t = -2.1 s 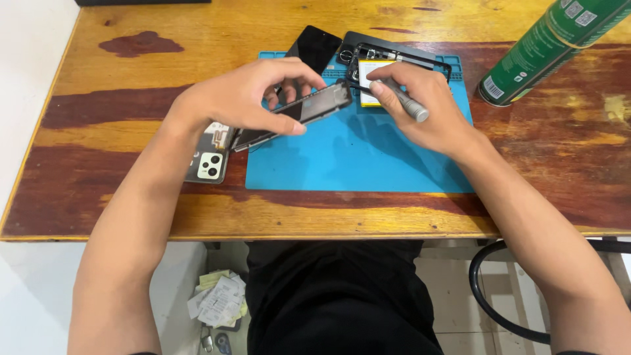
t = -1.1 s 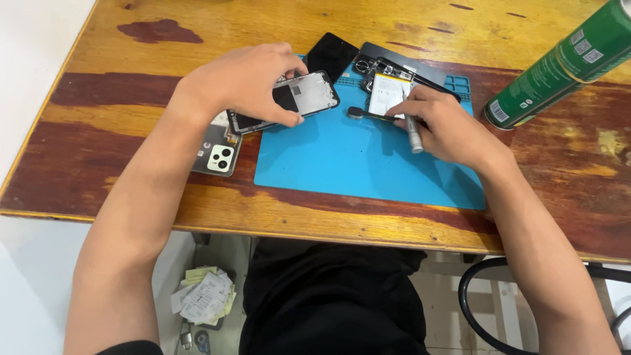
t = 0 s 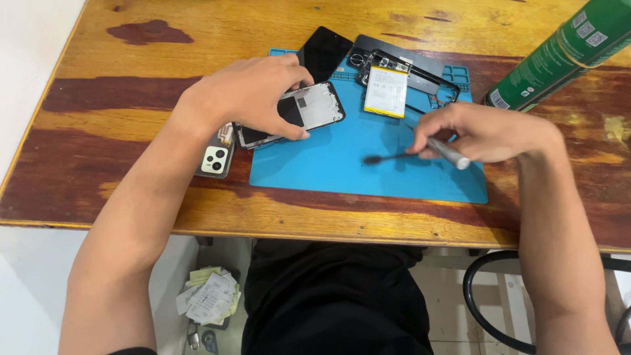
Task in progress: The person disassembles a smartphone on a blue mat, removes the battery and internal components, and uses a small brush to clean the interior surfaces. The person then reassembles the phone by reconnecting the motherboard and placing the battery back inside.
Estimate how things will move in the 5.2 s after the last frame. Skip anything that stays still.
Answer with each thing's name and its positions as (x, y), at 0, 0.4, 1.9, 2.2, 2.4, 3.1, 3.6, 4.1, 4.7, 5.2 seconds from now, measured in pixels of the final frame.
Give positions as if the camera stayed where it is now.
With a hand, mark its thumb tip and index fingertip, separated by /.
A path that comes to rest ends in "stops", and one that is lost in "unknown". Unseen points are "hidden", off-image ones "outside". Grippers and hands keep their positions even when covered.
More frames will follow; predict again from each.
phone midframe with black and silver panel: (292, 114) (289, 114) (287, 94) (287, 93) (287, 95) (288, 100) (293, 105) (302, 111) (327, 140) (336, 112)
silver precision knife: (441, 147) (442, 152) (391, 178) (370, 155) (379, 175) (382, 171) (444, 148) (461, 147) (457, 120) (409, 115)
small black brush: (412, 154) (413, 161) (366, 181) (352, 147) (356, 177) (359, 169) (415, 157) (436, 162) (437, 129) (425, 112)
left hand: (300, 137)/(304, 85) (298, 138)/(301, 84) (299, 120)/(305, 51) (299, 119)/(305, 52) (299, 120)/(306, 54) (300, 125)/(308, 63) (303, 129)/(314, 69) (311, 138)/(324, 79) (328, 169)/(361, 116) (336, 144)/(362, 80)
right hand: (425, 164)/(411, 151) (425, 171)/(409, 166) (385, 185)/(364, 183) (363, 161)/(347, 147) (368, 182)/(350, 177) (366, 181)/(356, 177) (431, 167)/(412, 163) (451, 164)/(431, 162) (452, 137)/(435, 123) (414, 117)/(397, 98)

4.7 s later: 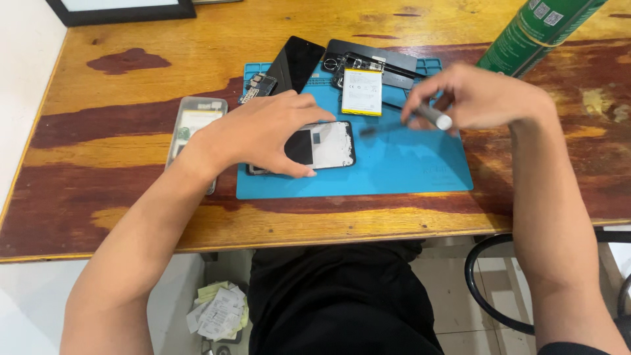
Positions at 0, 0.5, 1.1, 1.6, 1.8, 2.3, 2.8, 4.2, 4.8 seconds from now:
phone midframe with black and silver panel: (301, 147) (304, 119) (299, 111) (293, 124) (293, 125) (294, 123) (293, 130) stops
silver precision knife: (426, 111) (380, 112) (388, 119) (386, 89) (378, 102) (398, 86) (382, 134) (374, 136) (375, 132)
small black brush: (407, 122) (394, 107) (397, 113) (383, 107) (381, 106) (388, 97) stops
left hand: (305, 175)/(330, 120) (309, 150)/(323, 86) (308, 138)/(318, 74) (303, 155)/(313, 92) (301, 153)/(311, 92) (304, 151)/(318, 89) (310, 131)/(319, 97) stops
right hand: (423, 128)/(406, 117) (385, 113)/(365, 97) (396, 122)/(375, 111) (366, 105)/(356, 104) (362, 113)/(352, 110) (371, 96)/(366, 86) (368, 144)/(357, 144) (365, 149)/(351, 141) (367, 151)/(355, 143)

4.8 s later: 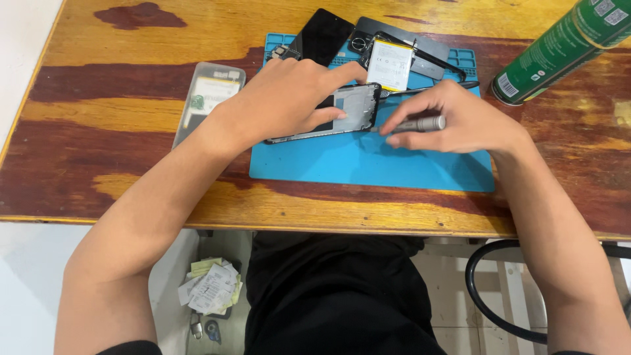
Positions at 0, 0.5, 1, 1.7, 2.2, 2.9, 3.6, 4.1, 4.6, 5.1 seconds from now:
right hand: (397, 144)/(385, 135) (417, 125)/(385, 123) (416, 127)/(385, 126) (412, 129)/(384, 126) (416, 127)/(385, 125) (402, 134)/(371, 127) (399, 131)/(370, 125) (401, 129)/(375, 125) stops

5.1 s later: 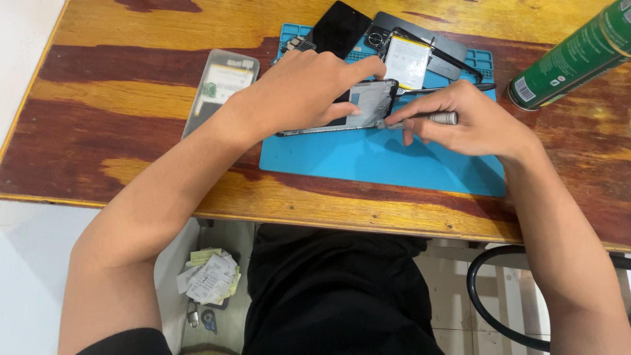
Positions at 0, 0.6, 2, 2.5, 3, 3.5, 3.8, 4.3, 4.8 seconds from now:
silver precision knife: (421, 120) (408, 124) (389, 135) (383, 136) (370, 137) (369, 137) (363, 138) (349, 141) (334, 141)
right hand: (417, 127)/(392, 123) (406, 133)/(377, 126) (380, 146)/(361, 131) (378, 148)/(353, 132) (364, 147)/(344, 134) (362, 147)/(338, 134) (352, 150)/(334, 136) (342, 150)/(323, 138) (328, 151)/(305, 140)

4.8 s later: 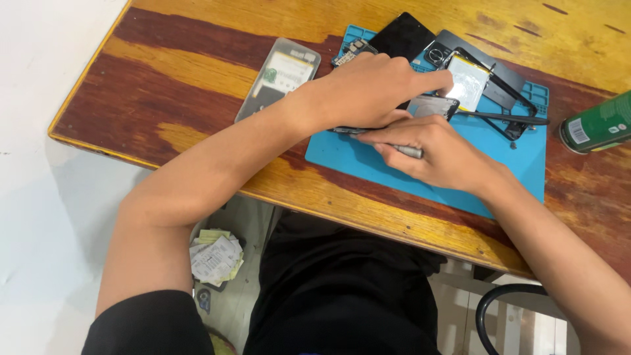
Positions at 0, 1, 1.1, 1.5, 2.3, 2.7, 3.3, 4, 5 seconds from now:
phone midframe with black and silver panel: (397, 112) (394, 114) (393, 115) (393, 114) (387, 124) (387, 125) (387, 125) (387, 124) (390, 129)
silver precision knife: (389, 145) (453, 153) (460, 153) (483, 154) (480, 142) (472, 141) (472, 140) (474, 149) (532, 118)
left hand: (414, 121)/(443, 82) (412, 124)/(434, 90) (410, 123)/(433, 90) (411, 122)/(434, 91) (409, 124)/(435, 81) (411, 126)/(434, 82) (409, 125)/(434, 84) (409, 125)/(435, 82) (412, 105)/(420, 91)
right hand: (381, 153)/(361, 139) (441, 162)/(424, 146) (449, 161)/(431, 145) (477, 161)/(457, 147) (468, 138)/(463, 112) (462, 137)/(458, 108) (462, 138)/(458, 105) (463, 141)/(459, 119) (509, 105)/(505, 97)

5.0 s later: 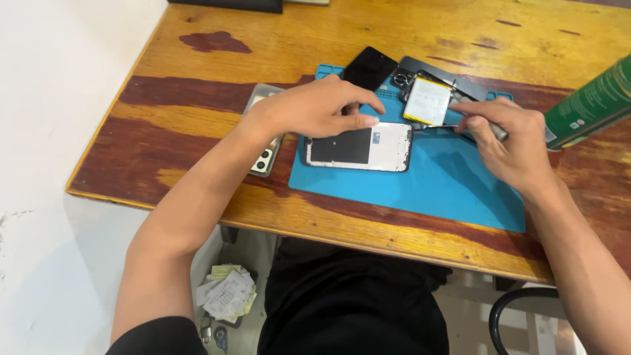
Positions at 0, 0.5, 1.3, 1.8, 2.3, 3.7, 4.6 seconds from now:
phone midframe with black and silver panel: (359, 146) (360, 148) (397, 168) (394, 169) (391, 170) stops
silver precision knife: (483, 121) (482, 131) (475, 140) (450, 157) (452, 159) (426, 157) (403, 151)
left hand: (373, 123)/(381, 110) (355, 172)/(370, 118) (390, 189)/(400, 138) (358, 176)/(350, 138) (354, 176)/(348, 140) (352, 177)/(355, 137) (351, 178)/(355, 134)
right hand: (461, 112)/(456, 106) (457, 129)/(457, 116) (458, 139)/(450, 133) (433, 162)/(426, 151) (437, 163)/(429, 152) (416, 163)/(408, 151) (395, 161)/(386, 149)

